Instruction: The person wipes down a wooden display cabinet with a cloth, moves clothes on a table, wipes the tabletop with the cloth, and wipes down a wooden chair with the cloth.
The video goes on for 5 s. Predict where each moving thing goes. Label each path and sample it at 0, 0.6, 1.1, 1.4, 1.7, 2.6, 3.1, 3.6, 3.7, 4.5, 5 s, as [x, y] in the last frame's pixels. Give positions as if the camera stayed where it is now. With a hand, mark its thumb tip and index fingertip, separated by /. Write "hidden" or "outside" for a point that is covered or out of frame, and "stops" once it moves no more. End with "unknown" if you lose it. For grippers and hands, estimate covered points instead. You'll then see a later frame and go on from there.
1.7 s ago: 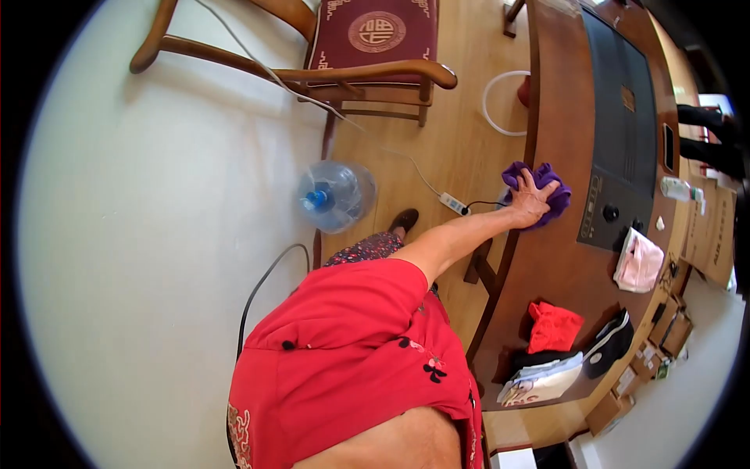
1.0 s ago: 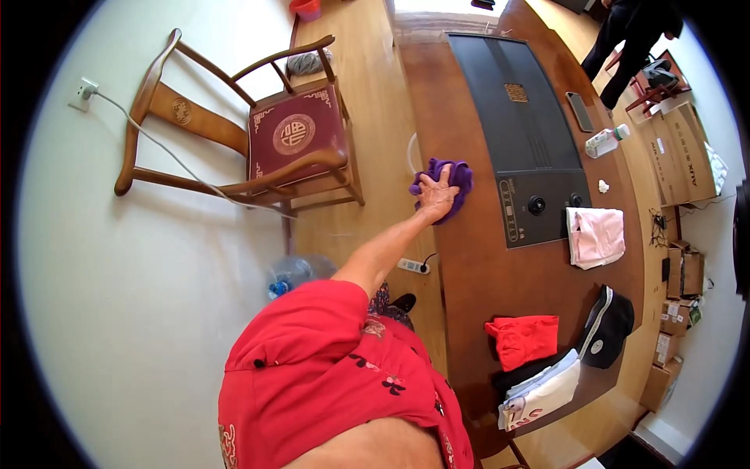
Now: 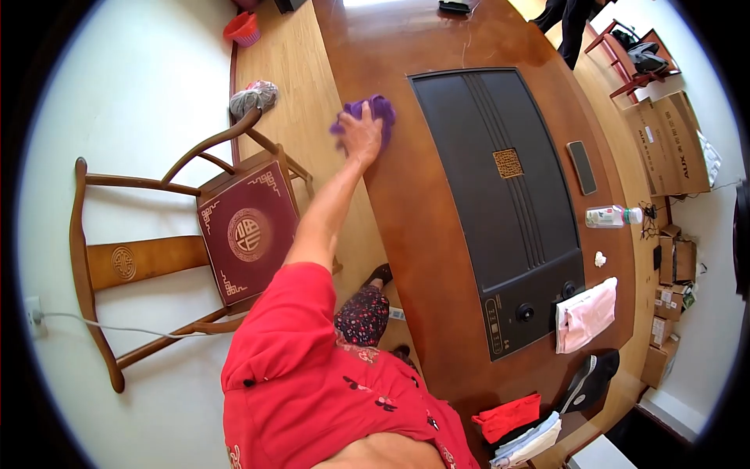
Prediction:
purple cloth: [364, 124] [378, 97] [445, 279] [479, 347] [462, 248] [452, 189] [511, 248] [478, 155] [497, 163] [508, 262] [408, 317]
left hand: [380, 120]/[362, 102] [399, 108]/[397, 85] [451, 308]/[471, 284] [478, 344]/[501, 335] [471, 260]/[491, 263] [471, 212]/[482, 187] [515, 272]/[534, 264] [496, 153]/[497, 141] [515, 163]/[518, 150] [510, 279]/[529, 275] [398, 322]/[423, 329]
right hand: [479, 409]/[473, 409] [452, 395]/[446, 395] [411, 418]/[410, 414] [417, 428]/[415, 423] [396, 426]/[394, 422] [415, 423]/[411, 419] [440, 416]/[427, 417] [448, 416]/[432, 421] stops

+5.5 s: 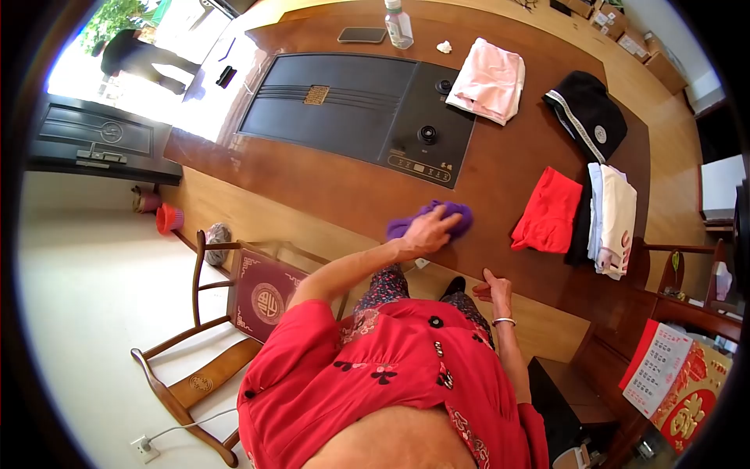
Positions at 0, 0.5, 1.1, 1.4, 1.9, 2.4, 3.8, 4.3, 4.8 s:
purple cloth: [431, 223] [357, 205] [332, 215] [424, 224] [439, 218] [451, 211] [485, 182] [516, 137] [511, 138]
left hand: [444, 234]/[455, 215] [353, 205]/[364, 190] [330, 210]/[320, 193] [421, 217]/[422, 195] [285, 229]/[280, 222] [303, 275]/[306, 275] [309, 272]/[310, 273] [302, 251]/[301, 252] [295, 241]/[295, 245]
right hand: [487, 270]/[478, 288] [487, 248]/[482, 268] [481, 244]/[478, 258] [422, 221]/[437, 200] [434, 224]/[441, 200] [445, 215]/[454, 190] [478, 179]/[492, 172] [510, 133]/[521, 123] [509, 133]/[520, 124]

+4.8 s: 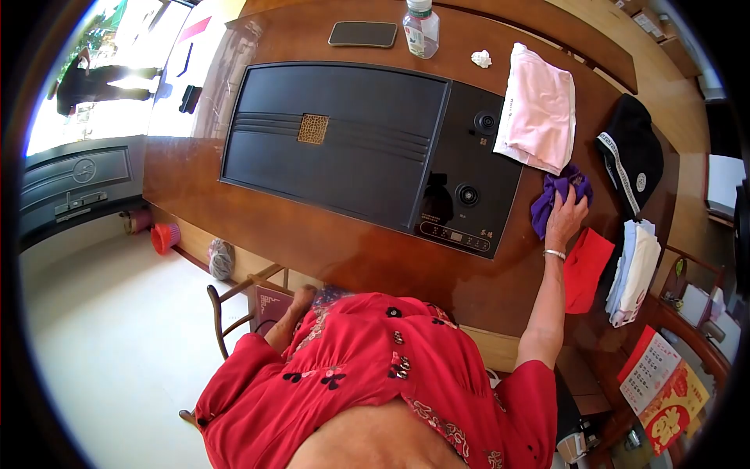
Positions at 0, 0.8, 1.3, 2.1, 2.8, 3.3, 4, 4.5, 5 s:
purple cloth: [560, 200] [421, 283] [410, 276] [330, 238] [204, 183] [210, 128] [208, 127] stops
left hand: [317, 290]/[317, 291] [290, 271]/[294, 271] [293, 286]/[295, 282] [272, 278]/[275, 275] [214, 257]/[220, 254] [193, 271]/[194, 267] [204, 280]/[208, 279] stops
right hand: [559, 194]/[572, 185] [416, 284]/[429, 272] [407, 276]/[419, 265] [332, 244]/[323, 227] [207, 188]/[198, 177] [205, 134]/[205, 118] [199, 140]/[206, 111] [199, 138]/[203, 110] [196, 145]/[199, 118]

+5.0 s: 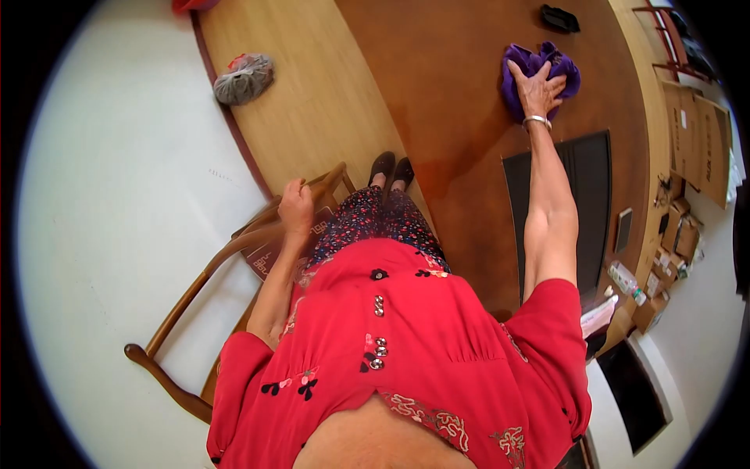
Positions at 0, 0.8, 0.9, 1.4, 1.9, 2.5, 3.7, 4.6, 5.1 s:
purple cloth: [539, 81] [398, 81] [391, 65] outside outside outside [250, 53] [173, 347] [218, 284]
left hand: [304, 186]/[303, 180] [304, 190]/[305, 188] [305, 191]/[307, 189] [302, 190]/[302, 187] [282, 201]/[279, 200] [286, 202]/[283, 200] [246, 247]/[235, 251] [253, 243]/[256, 249] [237, 256]/[242, 259]
right hand: [508, 64]/[548, 61] [379, 100]/[378, 60] [375, 85]/[371, 46] [334, 6]/outside outside outside [239, 55]/[245, 54] [163, 349]/[145, 348] [214, 284]/[214, 273]

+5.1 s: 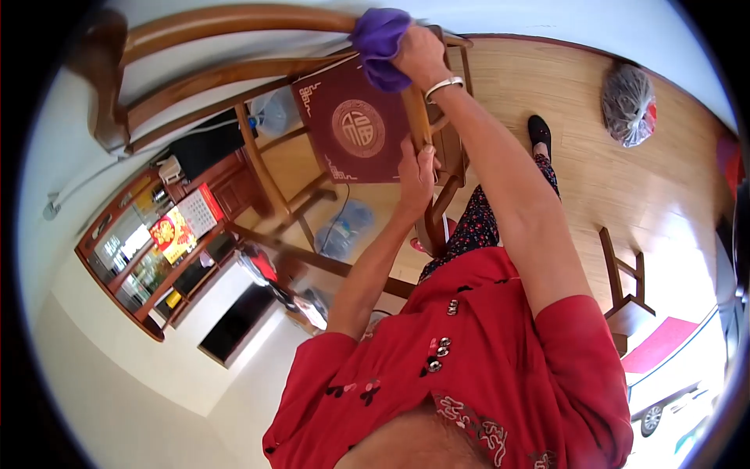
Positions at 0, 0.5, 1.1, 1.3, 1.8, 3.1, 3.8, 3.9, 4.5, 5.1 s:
purple cloth: [382, 47] [417, 122] [420, 211] [420, 211] [441, 252] [450, 61] [445, 58] [443, 62] [464, 152] [460, 143]
left hand: [426, 145]/[419, 132] [390, 158]/[385, 145] [390, 212]/[398, 209] [411, 225]/[396, 214] [440, 255]/[430, 248] [429, 150]/[412, 142] [430, 150]/[418, 145] [429, 151]/[419, 147] stops
right hand: [383, 42]/[402, 33] [415, 139]/[428, 112] [415, 228]/[418, 203] [423, 236]/[421, 214] [419, 248]/[433, 243] [456, 99]/[444, 94] [431, 89]/[430, 85] [440, 104]/[440, 102] [451, 151]/[441, 139] [435, 166]/[428, 154]

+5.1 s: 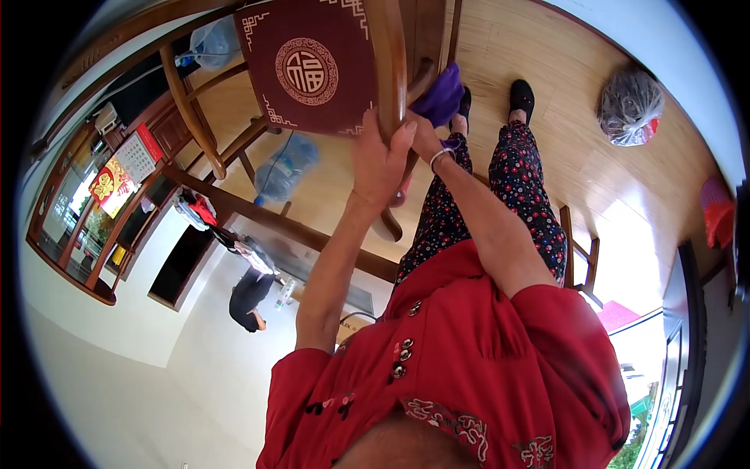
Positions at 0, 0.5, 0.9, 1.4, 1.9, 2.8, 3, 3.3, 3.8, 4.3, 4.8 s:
purple cloth: [437, 101] [485, 56] [462, 19] [443, 121] outside hidden [102, 134] [70, 286] [64, 339] hidden hidden
left hand: [409, 123]/[394, 118] [404, 126]/[392, 120] [404, 126]/[393, 122] [406, 124]/[387, 116] [403, 126]/[379, 114] [406, 134]/[378, 112] [405, 129]/[377, 109] [393, 133]/[370, 115] unknown
right hand: [401, 123]/[394, 107] [462, 34]/[472, 14] [440, 47]/[439, 40] [445, 91]/[432, 65] unknown

